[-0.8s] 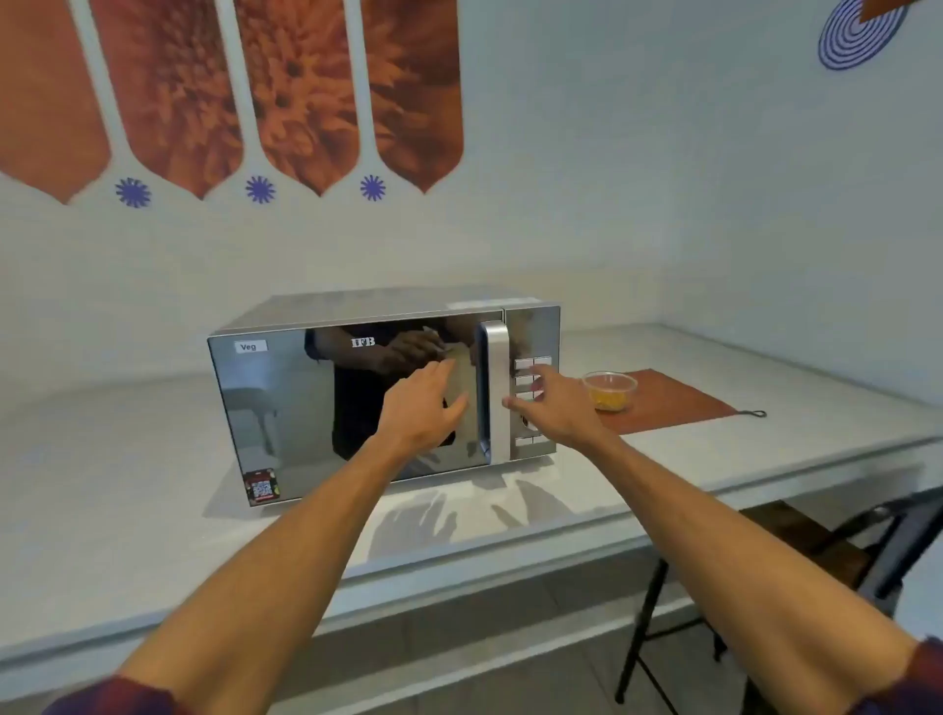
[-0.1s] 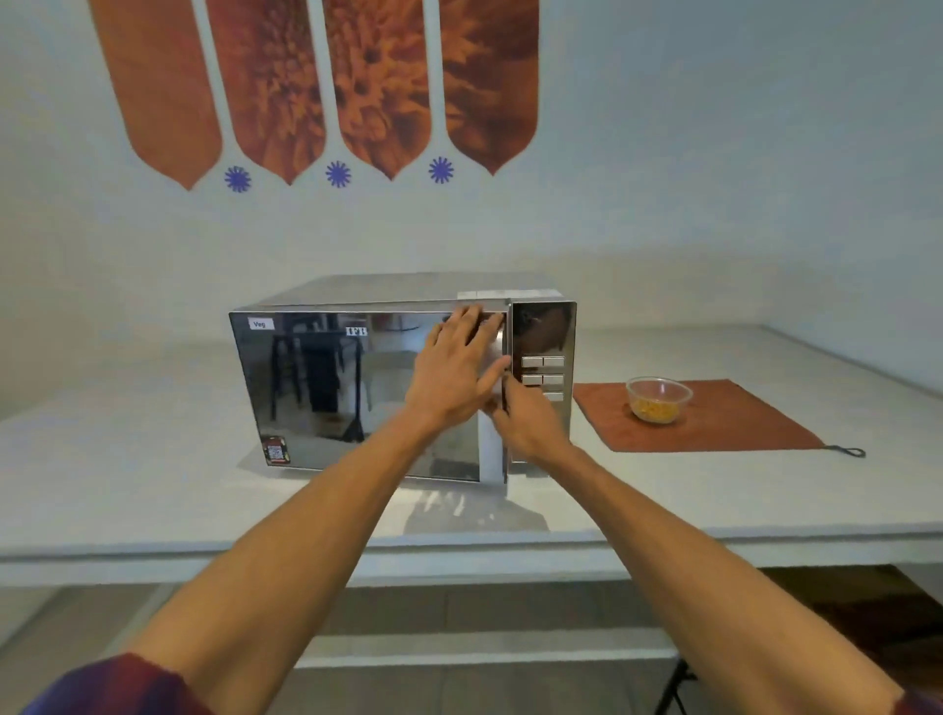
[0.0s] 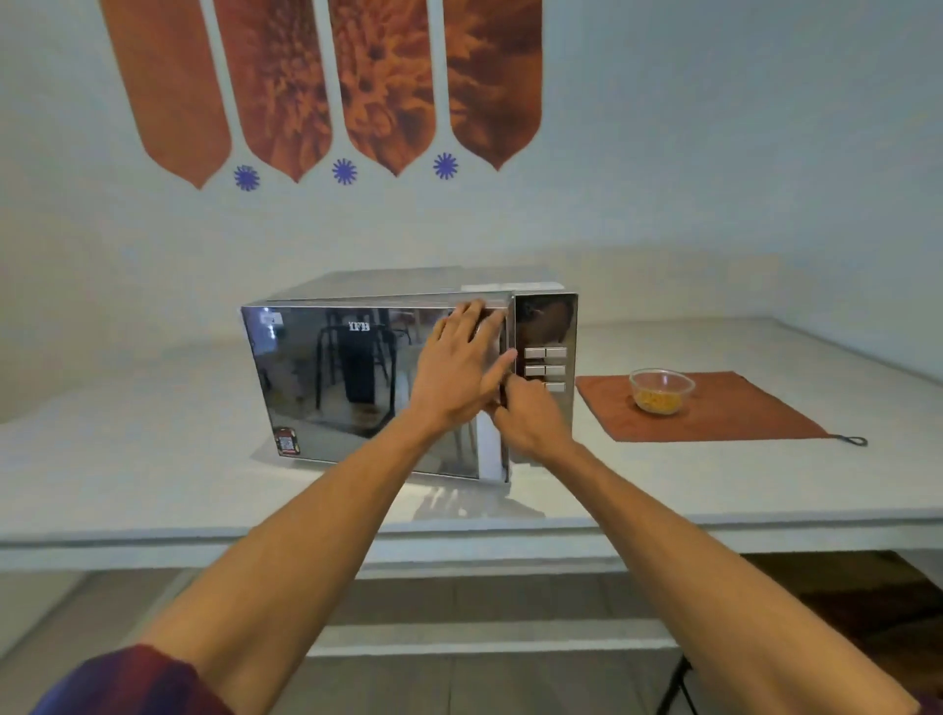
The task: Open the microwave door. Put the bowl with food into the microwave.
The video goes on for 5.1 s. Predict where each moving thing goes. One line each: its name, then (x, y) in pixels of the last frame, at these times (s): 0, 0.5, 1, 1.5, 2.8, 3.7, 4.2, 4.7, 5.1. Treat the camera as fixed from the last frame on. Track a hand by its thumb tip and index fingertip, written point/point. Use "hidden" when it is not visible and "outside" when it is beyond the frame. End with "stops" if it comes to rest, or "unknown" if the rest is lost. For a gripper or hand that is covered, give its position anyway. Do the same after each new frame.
mirrored microwave door: (377, 389) (317, 437) (241, 493) (186, 517) hidden hidden (194, 450) stops
clear bowl with yellow food: (662, 392) (662, 392) (662, 392) (662, 392) (662, 392) (666, 385) (632, 405) (450, 407) (417, 377)
left hand: (511, 349)/(497, 311) (412, 363)/(414, 348) (187, 438)/(188, 422) (151, 471)/(88, 380) (657, 381)/(647, 378) (651, 382)/(645, 379) (613, 406)/(607, 396) (422, 405)/(433, 409) (386, 368)/(396, 370)
right hand: (478, 395)/(488, 398) (412, 415)/(437, 344) (320, 502)/(329, 403) (365, 497)/(377, 396) (700, 392)/(713, 376) (659, 400)/(680, 375) (623, 427)/(652, 382) (437, 433)/(477, 384) (403, 385)/(436, 354)

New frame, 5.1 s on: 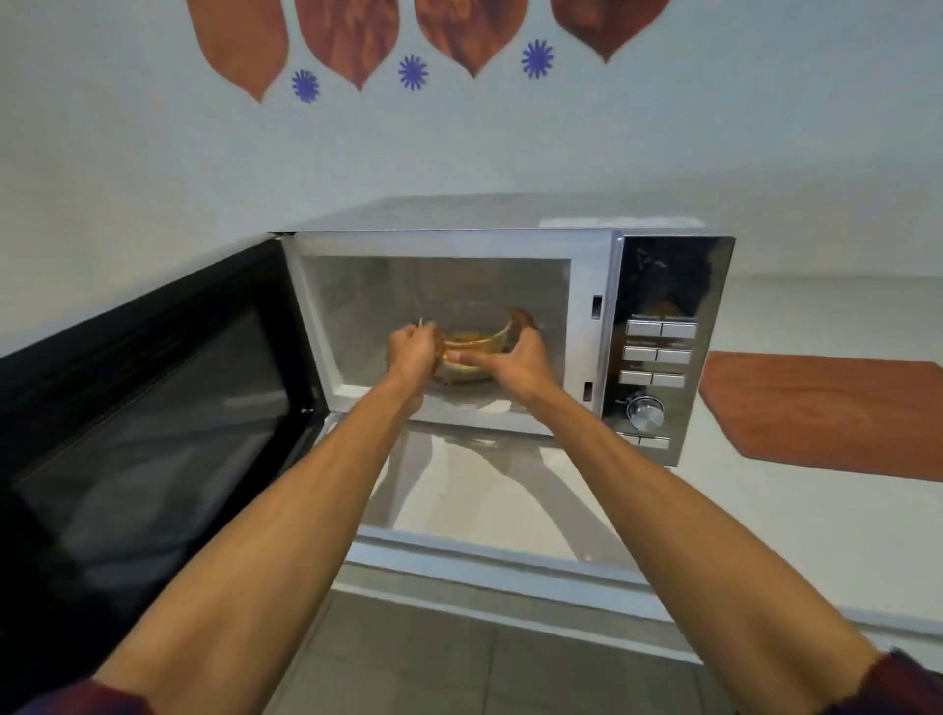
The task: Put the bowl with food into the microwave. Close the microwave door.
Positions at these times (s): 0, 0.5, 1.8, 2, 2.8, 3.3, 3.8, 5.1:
mirrored microwave door: (155, 442) (155, 442) (155, 442) (155, 442) (155, 442) (197, 472) (312, 441) (418, 356)
left hand: (431, 330)/(444, 333) (437, 329)/(444, 331) (440, 330)/(446, 333) (444, 317)/(427, 324) (395, 362)/(363, 302) (84, 375)/(87, 342) (237, 341)/(258, 345) (512, 318)/(539, 223)
right hand: (450, 355)/(499, 314) (445, 337)/(491, 310) (449, 338)/(500, 308) (447, 335)/(502, 300) (402, 375)/(457, 274) (348, 394)/(419, 224) (142, 398)/(256, 268) (573, 319)/(606, 224)

